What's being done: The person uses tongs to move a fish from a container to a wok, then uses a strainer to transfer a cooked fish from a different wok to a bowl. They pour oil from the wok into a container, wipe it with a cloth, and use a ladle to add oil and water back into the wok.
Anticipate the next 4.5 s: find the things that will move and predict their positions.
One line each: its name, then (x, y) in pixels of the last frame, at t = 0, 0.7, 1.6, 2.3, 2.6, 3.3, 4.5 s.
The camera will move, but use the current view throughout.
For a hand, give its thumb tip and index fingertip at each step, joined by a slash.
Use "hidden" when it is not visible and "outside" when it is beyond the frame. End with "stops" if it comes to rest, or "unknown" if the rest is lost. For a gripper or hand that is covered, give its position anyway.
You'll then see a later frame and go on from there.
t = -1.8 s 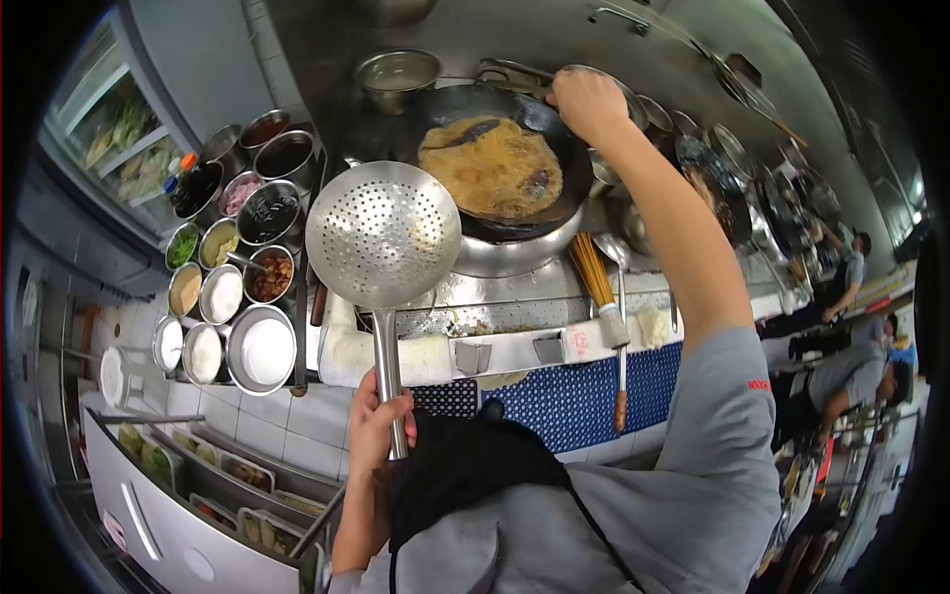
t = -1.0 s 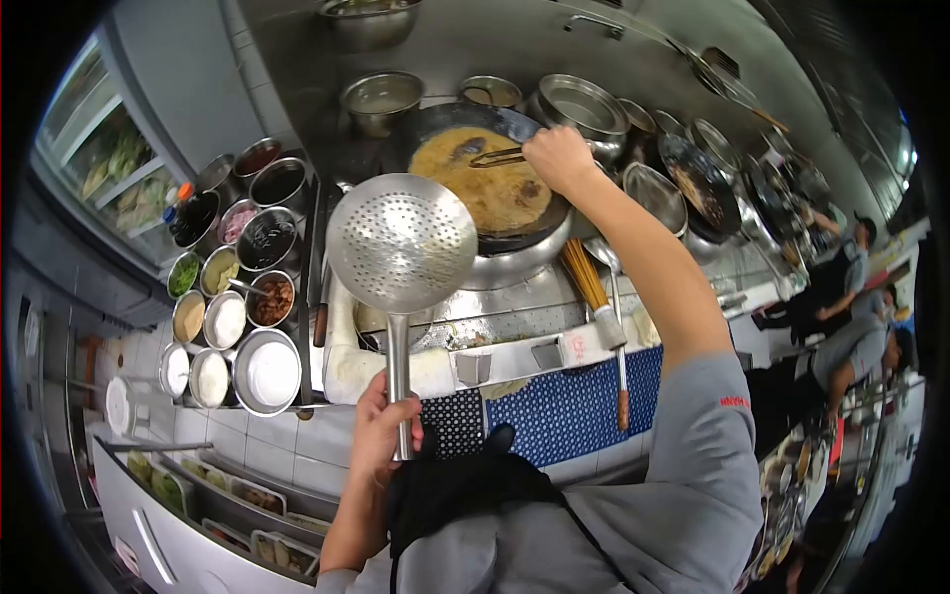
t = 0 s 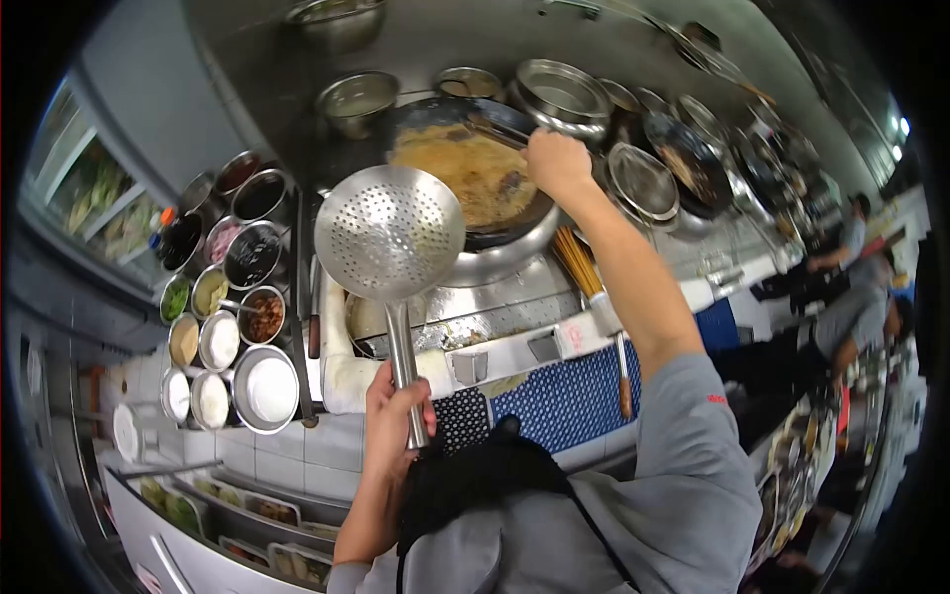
large perforated steel skimmer: (389, 235) (592, 270) (604, 268) stops
metal tongs: (502, 134) (732, 528) (705, 590) (705, 584) (717, 576) (714, 565) (694, 573)
raw gray whole fish: hidden (690, 571) (690, 571) (693, 568) (708, 569) (701, 546) (706, 532)
left hand: (422, 385)/(418, 375) (452, 319)/(462, 304) (460, 319)/(468, 302) (453, 328)/(463, 313) (448, 330)/(460, 311) (449, 326)/(462, 305) (429, 313)/(439, 322)
right hand: (526, 151)/(541, 150) (712, 567)/(708, 578) (728, 592)/(729, 593) outside/(723, 593) (727, 588)/(736, 584) (723, 577)/outside (697, 589)/outside

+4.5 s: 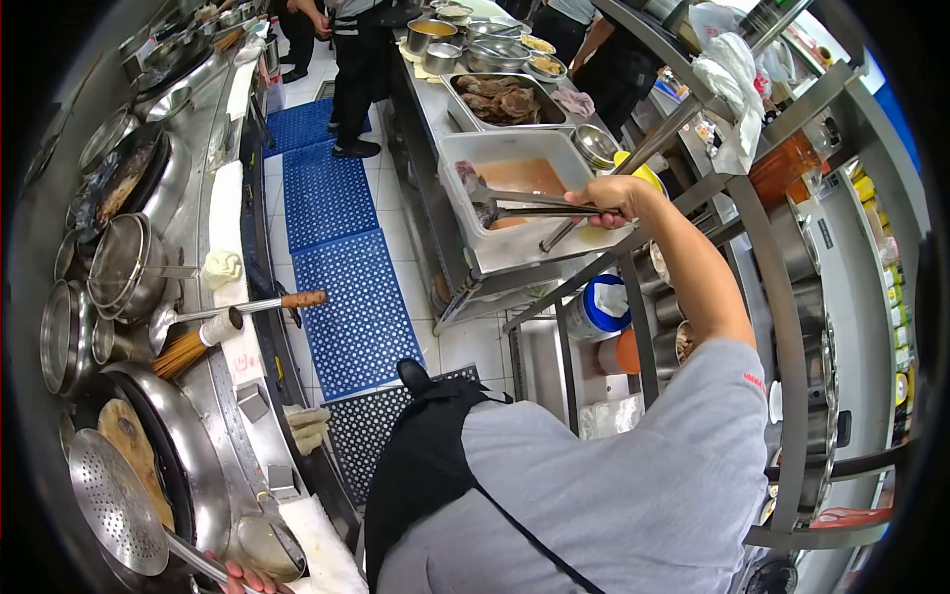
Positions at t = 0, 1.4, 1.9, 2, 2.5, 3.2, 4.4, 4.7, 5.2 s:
large perforated steel skimmer: (119, 502) (253, 579) (256, 565) stops
metal tongs: (540, 203) (535, 200) (528, 196) (522, 195) (544, 199) (533, 185) (501, 199) (492, 210) (517, 183)
raw gray whole fish: (478, 195) (456, 205) (456, 205) (456, 205) (456, 205) (456, 205) (453, 179) (453, 179) (469, 162)
translucent plastic tub: (522, 190) (522, 190) (522, 190) (522, 190) (500, 176) (499, 180) (496, 186) (498, 187) (492, 177)
left hand: (224, 579)/(229, 568) (326, 546)/(324, 549) (366, 326)/(357, 313) (424, 262)/(405, 246) (450, 201)/(446, 188) (453, 202)/(447, 189) (447, 213)/(440, 199) (449, 212)/(431, 198) (432, 214)/(420, 210)
right hand: (566, 198)/(581, 222) (556, 205)/(547, 222) (553, 202)/(545, 228) (551, 204)/(548, 230) (589, 200)/(600, 225) (572, 185)/(582, 213) (529, 206)/(527, 229) (514, 221)/(512, 234) (557, 224)/(554, 235)

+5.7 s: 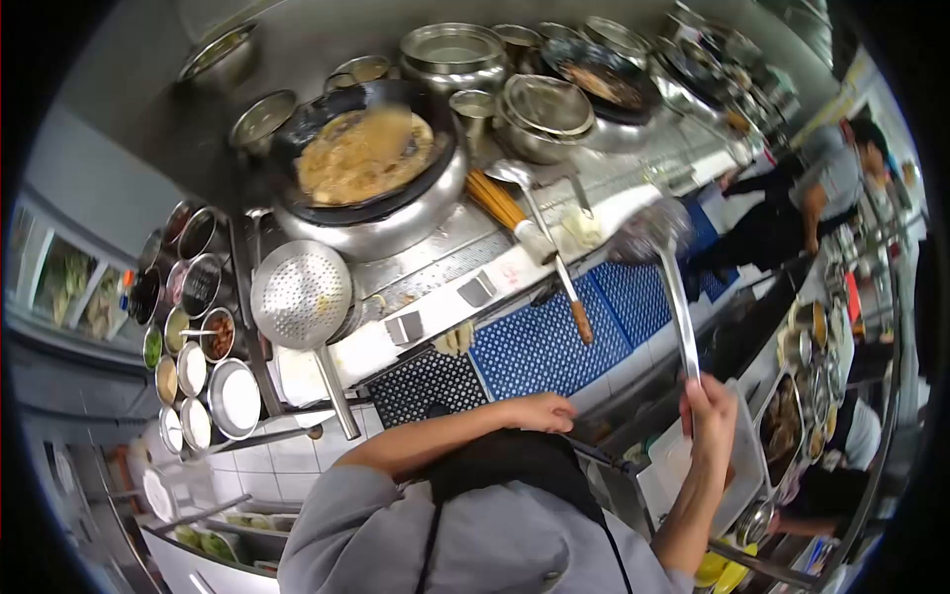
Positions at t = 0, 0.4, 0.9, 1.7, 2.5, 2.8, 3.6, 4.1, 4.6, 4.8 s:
metal tongs: (680, 309) (456, 99) (418, 91) (451, 94) (654, 218) (625, 173) (630, 216) (630, 216) hidden hidden
raw gray whole fish: (650, 232) (420, 92) (395, 114) hidden hidden hidden hidden hidden hidden hidden
translucent plastic tub: (705, 468) (705, 468) (705, 468) (705, 468) (705, 468) (705, 468) (705, 468) (704, 458) (644, 326) (528, 248)
left hand: (569, 428)/(574, 416) (452, 397)/(455, 379) (424, 406)/(416, 392) (385, 334)/(367, 317) (403, 309)/(396, 310) (446, 259)/(440, 246) (392, 393)/(391, 391) (360, 415)/(361, 409) (344, 454)/(345, 441) (327, 465)/(323, 449)
right hand: (694, 380)/(683, 381) (501, 116)/(518, 113) (448, 76)/(458, 68) (487, 110)/(496, 103) (665, 278)/(678, 271) (622, 201)/(636, 208) (642, 484)/(622, 477) (691, 474)/(691, 472) (697, 422)/(692, 400) (631, 316)/(614, 292)

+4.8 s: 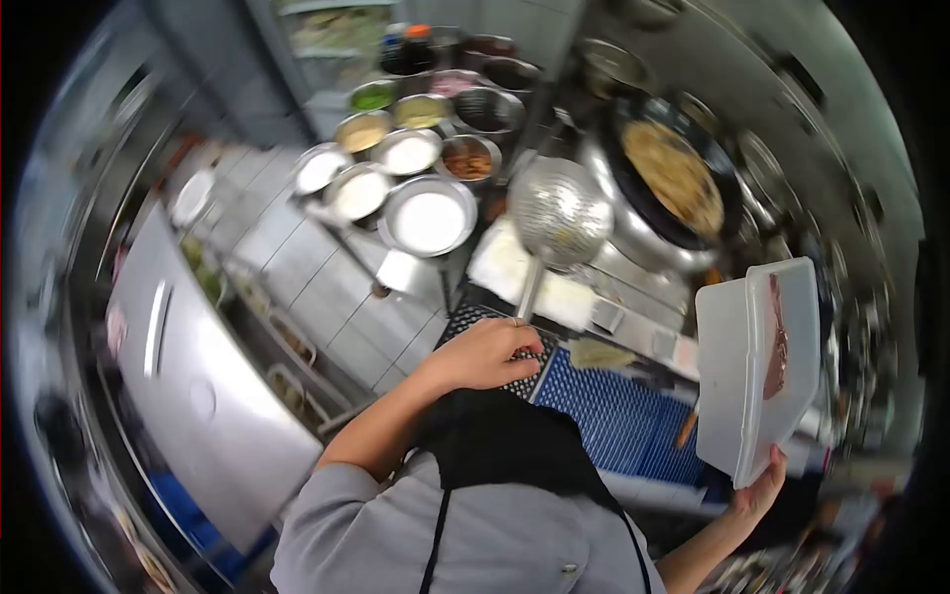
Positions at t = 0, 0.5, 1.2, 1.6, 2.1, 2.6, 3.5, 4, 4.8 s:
translucent plastic tub: (758, 365) (518, 125) (144, 166) (170, 148) (169, 135) (145, 140) (107, 165) (104, 167) (101, 170)
left hand: (534, 365)/(536, 349) (329, 417)/(311, 405) (264, 417)/(252, 410) (200, 353)/(207, 347) (156, 265)/(158, 259) (143, 211)/(139, 218) (143, 206)/(135, 213) unknown
right hand: (777, 449)/(773, 430) (672, 144)/(644, 142) (180, 100)/(185, 112) (195, 111)/(198, 120) (193, 107)/(196, 114) (160, 119)/(163, 121) (115, 144)/(118, 143) unknown

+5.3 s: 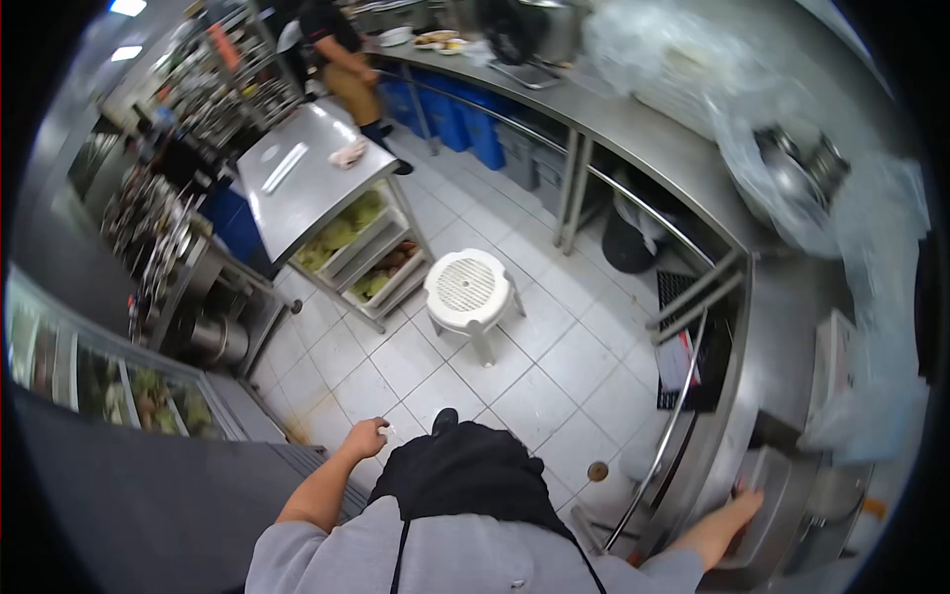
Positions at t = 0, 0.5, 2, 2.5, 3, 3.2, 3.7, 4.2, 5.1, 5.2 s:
left hand: (382, 438)/(387, 426) (313, 429)/(317, 422) (229, 264)/(234, 260) (240, 217)/(242, 215) (234, 191)/(236, 193) (224, 172)/(226, 173) (217, 164)/(220, 162) (197, 178)/(200, 178) (200, 183)/(200, 186) (197, 183)/(197, 186)
right hand: (765, 478)/(760, 476) (586, 373)/(583, 373) (254, 190)/(258, 189) (256, 150)/(261, 149) (260, 124)/(260, 126) (237, 127)/(240, 126) (214, 140)/(216, 139) (215, 152)/(217, 152) (156, 195)/(155, 198) (154, 202)/(154, 203)

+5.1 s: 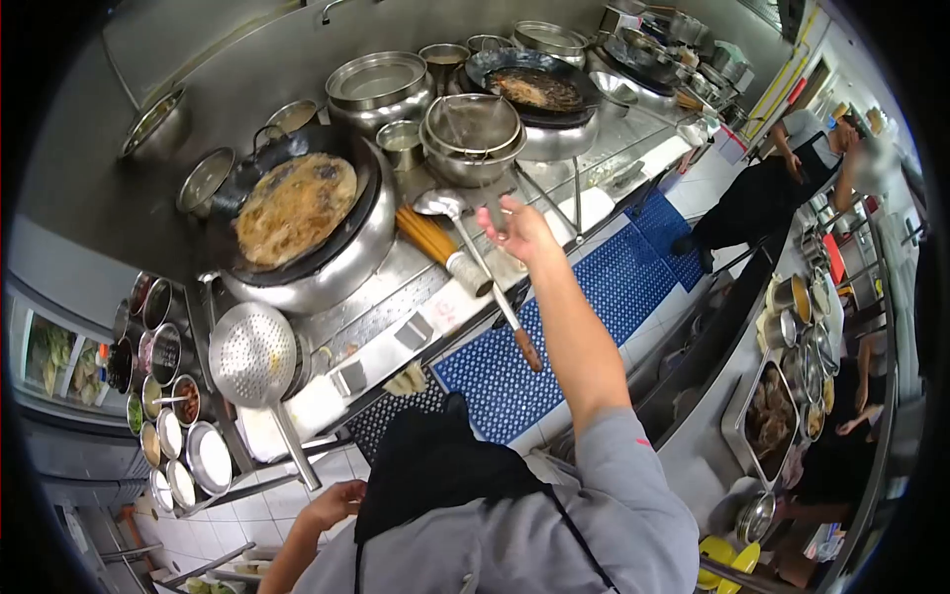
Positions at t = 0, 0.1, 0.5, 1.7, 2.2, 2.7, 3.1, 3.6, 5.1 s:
wire mesh strainer: (472, 125) (471, 121) (543, 45) (523, 82) (531, 78) (531, 77) (536, 70) (468, 123) (479, 143)
browned fried fish: (522, 89) (522, 89) (522, 89) (502, 72) (509, 73) (531, 73) (533, 64) (462, 119) hidden
left hand: (368, 511)/(376, 496) (372, 504)/(380, 489) (406, 493)/(412, 483) (429, 440)/(431, 436) (439, 377)/(442, 372) (443, 365)/(448, 359) (451, 370)/(455, 365) (413, 369)/(414, 363) unknown
right hand: (506, 203)/(499, 203) (495, 193)/(489, 193) (592, 125)/(588, 120) (558, 112)/(557, 111) (574, 110)/(572, 109) (585, 121)/(582, 121) (590, 125)/(588, 125) (550, 205)/(547, 206) unknown

